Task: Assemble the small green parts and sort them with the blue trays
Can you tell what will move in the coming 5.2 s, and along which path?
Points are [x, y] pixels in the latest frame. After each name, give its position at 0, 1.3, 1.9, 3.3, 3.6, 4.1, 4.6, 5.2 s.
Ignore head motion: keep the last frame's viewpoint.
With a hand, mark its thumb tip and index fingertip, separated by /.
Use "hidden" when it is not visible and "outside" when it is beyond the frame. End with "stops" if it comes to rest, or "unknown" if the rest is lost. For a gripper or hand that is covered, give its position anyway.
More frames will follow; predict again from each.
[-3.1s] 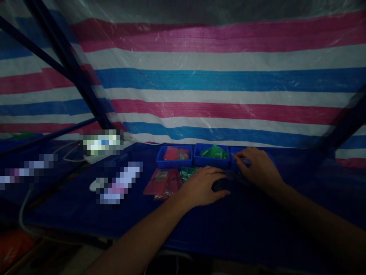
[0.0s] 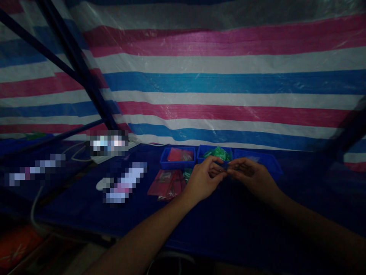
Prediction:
small clear plastic bag: [226, 170] [224, 170] [227, 167] [225, 171] [225, 171] [242, 168] hidden hidden
red zip bag of metal parts: [162, 183] [162, 183] [162, 183] [162, 183] [162, 183] [162, 183] [162, 183] [169, 177]
left hand: [227, 176]/[224, 164] [224, 176]/[222, 169] [226, 170]/[225, 162] [221, 169]/[225, 168] [226, 176]/[225, 167] [223, 172]/[223, 164] [210, 178]/[211, 176] [168, 171]/[169, 171]
right hand: [229, 172]/[230, 167] [228, 174]/[228, 166] [233, 168]/[236, 164] [231, 174]/[228, 173] [228, 175]/[227, 166] [241, 159]/[241, 160] [232, 171]/[234, 174] [232, 171]/[234, 175]

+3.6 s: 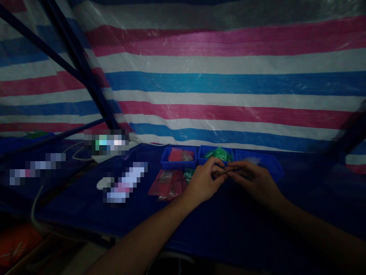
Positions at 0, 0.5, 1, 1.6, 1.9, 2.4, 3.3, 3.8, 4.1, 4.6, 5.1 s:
small clear plastic bag: [226, 172] [244, 169] hidden hidden hidden hidden hidden hidden hidden hidden hidden
red zip bag of metal parts: [163, 183] [163, 183] [163, 183] [170, 177] [182, 162] [224, 176] [224, 176] [223, 171] [222, 174] [223, 172] [228, 169]
left hand: [228, 177]/[226, 168] [224, 173]/[225, 165] [212, 178]/[212, 176] [169, 171]/[170, 171] [181, 153]/[184, 149] [221, 160]/[222, 151] [219, 173]/[221, 173] [219, 170]/[217, 170] [221, 175]/[219, 174] [219, 173]/[217, 173] [217, 169]/[213, 164]
right hand: [230, 175]/[229, 167] [243, 159]/[243, 161] [234, 171]/[235, 175] [234, 172]/[236, 175] [235, 173]/[233, 168] [237, 171]/[233, 168] [230, 177]/[229, 169] [231, 175]/[230, 167] [230, 176]/[228, 172] [231, 175]/[231, 172] [232, 172]/[234, 171]

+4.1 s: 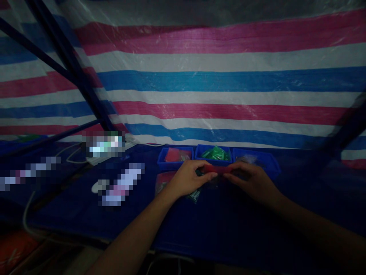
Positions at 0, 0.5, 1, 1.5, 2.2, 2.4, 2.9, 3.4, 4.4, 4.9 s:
red zip bag of metal parts: [217, 174] [219, 172] [223, 169] [220, 170] [219, 173] [220, 173] [220, 173] [222, 168] [224, 172] [222, 169]
left hand: [217, 175]/[215, 174] [215, 173]/[214, 173] [213, 169]/[209, 165] [220, 175]/[220, 174] [219, 175]/[219, 171] [219, 174]/[218, 170] [218, 173]/[217, 171] [217, 172]/[214, 159] [220, 172]/[219, 177] [220, 176]/[217, 161]
right hand: [226, 176]/[224, 172] [227, 175]/[227, 172] [228, 172]/[230, 171] [230, 174]/[225, 172] [228, 174]/[228, 171] [227, 174]/[228, 171] [226, 175]/[226, 174] [228, 172]/[230, 168] [229, 172]/[231, 153] [232, 166]/[233, 166]

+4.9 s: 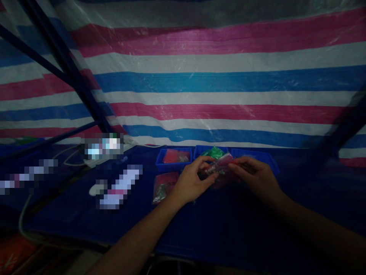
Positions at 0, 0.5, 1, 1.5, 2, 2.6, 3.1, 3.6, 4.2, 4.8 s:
red zip bag of metal parts: [220, 170] [177, 150] [180, 156] [184, 156] [184, 157] [180, 157] [176, 158] stops
small clear plastic bag: hidden [213, 182] [213, 182] [213, 182] [215, 183] [216, 185] [220, 177] [221, 175] [222, 169] [221, 172]
left hand: [219, 177]/[216, 162] [173, 144]/[166, 136] [176, 153]/[175, 145] [195, 170]/[188, 159] [198, 170]/[188, 156] [203, 165]/[200, 154] [219, 178]/[220, 176] [219, 178]/[219, 177] [220, 176]/[219, 173] [223, 179]/[223, 175]
right hand: [231, 167]/[231, 167] [231, 165]/[231, 168] [229, 168]/[229, 171] [228, 170]/[228, 172] [220, 199]/[207, 188] [222, 190]/[216, 190] [223, 179]/[222, 171] [224, 178]/[224, 171] [227, 171]/[231, 165] [229, 171]/[222, 169]

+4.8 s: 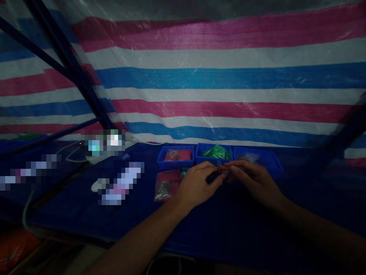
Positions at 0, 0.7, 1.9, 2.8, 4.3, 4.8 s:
left hand: [225, 177]/[225, 173] [222, 175]/[224, 176] [220, 172]/[220, 172] [220, 173]/[225, 170] [222, 185]/[224, 183] [209, 178]/[220, 174]
right hand: [232, 169]/[225, 167] [228, 174]/[228, 169] [228, 178]/[225, 173] [228, 176]/[226, 170] [231, 175]/[228, 174] [229, 191]/[219, 192]

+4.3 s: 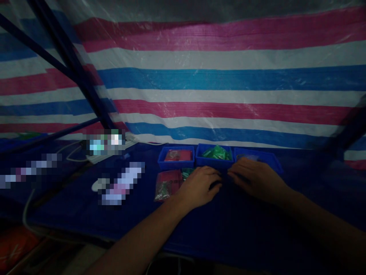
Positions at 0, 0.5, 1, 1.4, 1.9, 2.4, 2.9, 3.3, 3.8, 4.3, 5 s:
small clear plastic bag: hidden hidden hidden [221, 179] [223, 173] [224, 172] [225, 170] [225, 171] [224, 167] [224, 172] [225, 172]
left hand: [222, 186]/[224, 184] [210, 179]/[221, 175] [214, 178]/[226, 173] [216, 179]/[225, 169] [220, 175]/[224, 174] [222, 174]/[224, 176] [222, 171]/[222, 173] [225, 176]/[226, 176] [224, 175]/[225, 174] [227, 178]/[229, 171] [224, 175]/[225, 171]
right hand: [232, 176]/[229, 175] [229, 191]/[219, 192] [232, 196]/[211, 190] [230, 182]/[221, 182] [227, 177]/[225, 167] [227, 177]/[224, 168] [228, 176]/[227, 170] [227, 178]/[226, 171] [228, 174]/[229, 164] [227, 179]/[224, 172] [230, 173]/[230, 168]

